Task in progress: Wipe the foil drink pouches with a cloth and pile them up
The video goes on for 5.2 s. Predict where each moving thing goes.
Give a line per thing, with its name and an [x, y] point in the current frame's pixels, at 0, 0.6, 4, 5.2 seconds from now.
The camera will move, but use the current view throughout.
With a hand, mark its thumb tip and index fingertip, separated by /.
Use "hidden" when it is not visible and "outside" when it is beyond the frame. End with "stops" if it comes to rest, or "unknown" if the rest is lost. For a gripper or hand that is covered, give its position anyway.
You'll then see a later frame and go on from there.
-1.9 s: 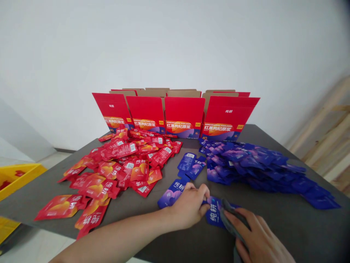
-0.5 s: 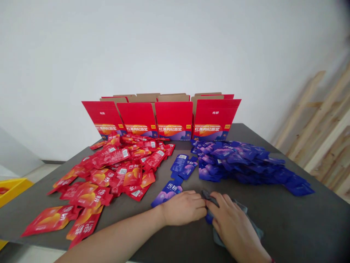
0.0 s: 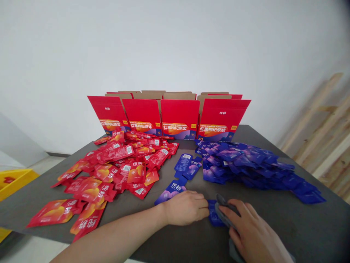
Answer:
grey cloth: [229, 223] [256, 227] [242, 211] [223, 229]
blue foil drink pouch: [218, 213] [225, 214] hidden hidden
blue foil drink pouch: [183, 163] [183, 163] [184, 162] [207, 210]
left hand: [207, 219]/[203, 217] [206, 219]/[202, 218] [187, 171]/[182, 164] [193, 204]/[206, 196]
right hand: [237, 225]/[220, 209] [261, 226]/[251, 210] [247, 218]/[239, 202] [223, 219]/[205, 204]

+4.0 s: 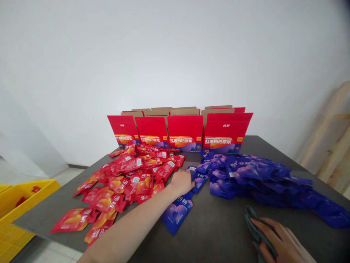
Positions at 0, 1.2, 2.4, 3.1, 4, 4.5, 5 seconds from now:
grey cloth: [256, 232] [233, 250] hidden [253, 247] [269, 238] [239, 237] [231, 244]
blue foil drink pouch: [190, 174] [214, 227] [226, 231] [224, 230] [225, 215] [219, 220] [215, 221]
left hand: [193, 184]/[188, 177] [200, 220]/[213, 212] [203, 219]/[214, 210] [208, 225]/[213, 209] [215, 219]/[215, 219] [204, 220]/[205, 222] [209, 219]/[208, 220]
right hand: [262, 241]/[252, 221] [233, 238]/[213, 220] unknown

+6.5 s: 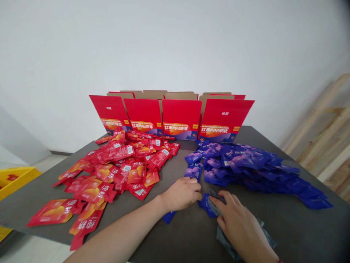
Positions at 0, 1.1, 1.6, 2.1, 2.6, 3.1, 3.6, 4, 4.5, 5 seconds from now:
grey cloth: [223, 225] [246, 216] [246, 217] [248, 220] [249, 221] [218, 226] [238, 224] [244, 225] [226, 223] [223, 221]
blue foil drink pouch: [210, 205] [214, 149] hidden hidden hidden hidden hidden hidden hidden hidden
blue foil drink pouch: [193, 172] [193, 172] [195, 175] [211, 211] [218, 207] [208, 209] [218, 208] [220, 209] [215, 209] [219, 203]
left hand: [199, 201]/[199, 201] [209, 145]/[210, 149] [202, 164]/[199, 165] [202, 195]/[208, 189] [203, 200]/[202, 194] [200, 215]/[205, 219] [199, 214]/[203, 219] [199, 214]/[203, 219] [200, 211]/[203, 216] [199, 207]/[204, 207]
right hand: [226, 213]/[211, 199] [249, 214]/[242, 198] [249, 215]/[242, 199] [250, 215]/[243, 199] [252, 215]/[244, 200] [222, 216]/[207, 199] [240, 213]/[227, 199] [243, 208]/[234, 197] [229, 210]/[214, 197] [236, 233]/[213, 219]

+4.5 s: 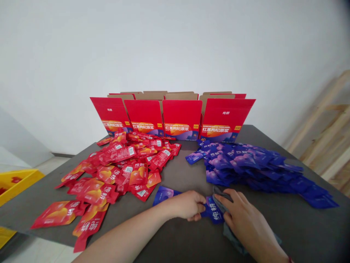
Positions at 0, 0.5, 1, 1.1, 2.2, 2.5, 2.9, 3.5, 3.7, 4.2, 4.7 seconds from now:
grey cloth: [229, 223] [226, 221] [235, 221] [221, 222] [241, 219] [260, 219] [231, 224] [238, 226] [227, 233] [235, 232] [233, 231]
blue foil drink pouch: [218, 210] [221, 203] [218, 203] [219, 200] [219, 201] [225, 207] [209, 209] [219, 212] [211, 208] [217, 211] [217, 210]
left hand: [202, 212]/[205, 216] [201, 207]/[207, 207] [200, 209]/[207, 204] [201, 209]/[207, 206] [199, 204]/[207, 203] [203, 199]/[209, 201] [198, 207]/[205, 208] [201, 215]/[204, 203] [200, 214]/[205, 201] [201, 215]/[205, 202] [199, 210]/[205, 201]
right hand: [231, 210]/[216, 197] [239, 233]/[215, 220] [239, 216]/[225, 201] [226, 216]/[209, 202] [241, 207]/[234, 194] [257, 205]/[251, 192] [220, 216]/[212, 195] [232, 211]/[231, 202] [219, 216]/[215, 206] [233, 212]/[226, 202] [230, 208]/[223, 201]

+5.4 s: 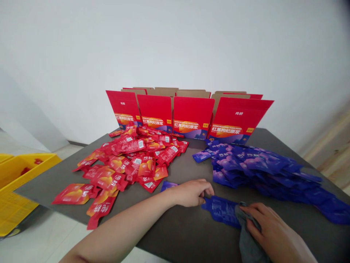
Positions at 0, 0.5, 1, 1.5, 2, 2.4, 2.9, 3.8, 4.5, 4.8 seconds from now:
grey cloth: [249, 237] [226, 240] [248, 243] [241, 230] [254, 233] [249, 224] [251, 226] [252, 234] [255, 235] [256, 235]
blue foil drink pouch: [225, 211] [226, 211] [227, 211] [222, 209] [229, 212] [225, 211] [223, 148] hidden hidden hidden
blue foil drink pouch: [171, 187] [171, 187] [171, 187] [171, 187] [171, 187] [171, 187] [171, 187] [181, 197] [231, 203] [229, 207]
left hand: [203, 204]/[213, 198] [201, 199]/[214, 198] [202, 200]/[213, 198] [199, 200]/[212, 199] [213, 210]/[213, 194] [213, 206]/[212, 198] [219, 150]/[219, 151] [194, 198]/[195, 186] [220, 196]/[215, 198] [208, 192]/[205, 205]
right hand: [247, 218]/[240, 211] [216, 213]/[205, 204] [250, 237]/[234, 223] [239, 211]/[227, 201] [255, 212]/[247, 202] stops

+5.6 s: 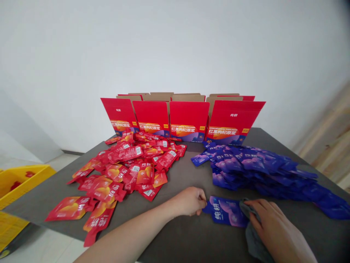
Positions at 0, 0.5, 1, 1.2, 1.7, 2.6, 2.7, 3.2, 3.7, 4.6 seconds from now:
grey cloth: [255, 232] [245, 238] [244, 240] [242, 241] [254, 239] [239, 241] [236, 241] [256, 240] [252, 237] [250, 225]
blue foil drink pouch: [227, 212] [221, 212] [222, 210] [225, 209] [228, 212] [224, 208] [226, 208] [228, 211] [227, 211] [231, 144]
left hand: [205, 207]/[205, 208] [205, 206]/[208, 207] [206, 204]/[208, 206] [205, 205]/[207, 207] [205, 205]/[208, 206] [207, 204]/[207, 205] [206, 204]/[207, 205] [206, 204]/[207, 205] [204, 204]/[206, 205] [228, 142]/[227, 144]
right hand: [247, 213]/[242, 204] [235, 209]/[221, 200] [241, 220]/[225, 206] [231, 227]/[212, 218] [252, 216]/[239, 201] [235, 223]/[218, 207] [229, 226]/[212, 212] [255, 218]/[243, 204] [251, 213]/[242, 203] [252, 213]/[244, 199]

